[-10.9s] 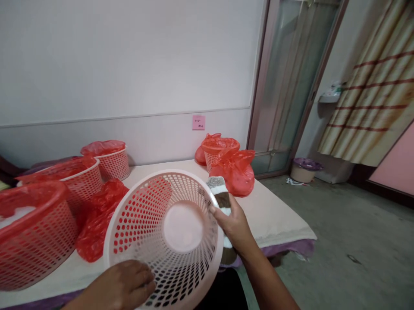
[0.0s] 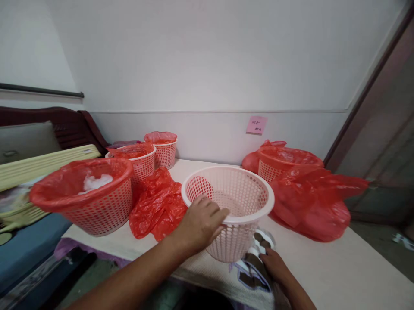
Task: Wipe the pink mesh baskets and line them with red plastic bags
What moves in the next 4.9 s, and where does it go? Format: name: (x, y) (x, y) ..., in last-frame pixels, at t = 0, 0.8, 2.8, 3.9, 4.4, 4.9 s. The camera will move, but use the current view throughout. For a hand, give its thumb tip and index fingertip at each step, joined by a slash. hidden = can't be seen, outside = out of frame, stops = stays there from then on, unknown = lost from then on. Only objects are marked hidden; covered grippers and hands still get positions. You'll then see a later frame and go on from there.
empty pink mesh basket: (228, 211) (217, 213) (225, 212) hidden hidden (204, 243)
striped cleaning cloth: (255, 261) (255, 253) hidden hidden (286, 267) (280, 265)
left hand: (226, 225)/(229, 212) (204, 230)/(208, 226) (222, 250)/(229, 250) unknown
right hand: (260, 253)/(256, 255) (264, 246)/(267, 240) unknown

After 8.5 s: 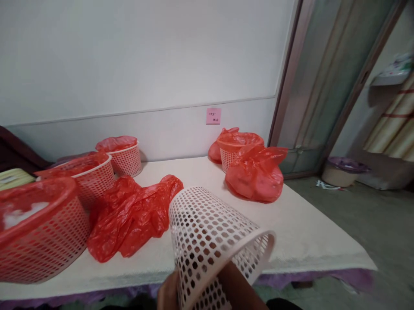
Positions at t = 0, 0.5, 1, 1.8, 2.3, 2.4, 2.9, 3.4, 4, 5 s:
empty pink mesh basket: hidden (202, 241) (195, 241) (213, 260) (221, 264) (224, 269) (221, 272) (208, 260) (205, 261) (206, 276)
striped cleaning cloth: hidden (181, 266) (182, 273) (202, 255) (199, 252) (198, 252) (194, 250) (210, 281) (232, 247) hidden

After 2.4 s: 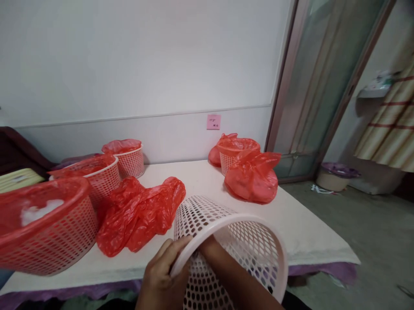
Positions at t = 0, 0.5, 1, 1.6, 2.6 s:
empty pink mesh basket: (225, 251) (223, 253) (212, 244) (209, 245) (211, 258)
striped cleaning cloth: (201, 245) (197, 243) (212, 267) (231, 238) hidden
left hand: (181, 259)/(190, 238) (182, 240)/(191, 225) (171, 226)/(180, 213) (172, 225)/(180, 211) (176, 232)/(178, 215)

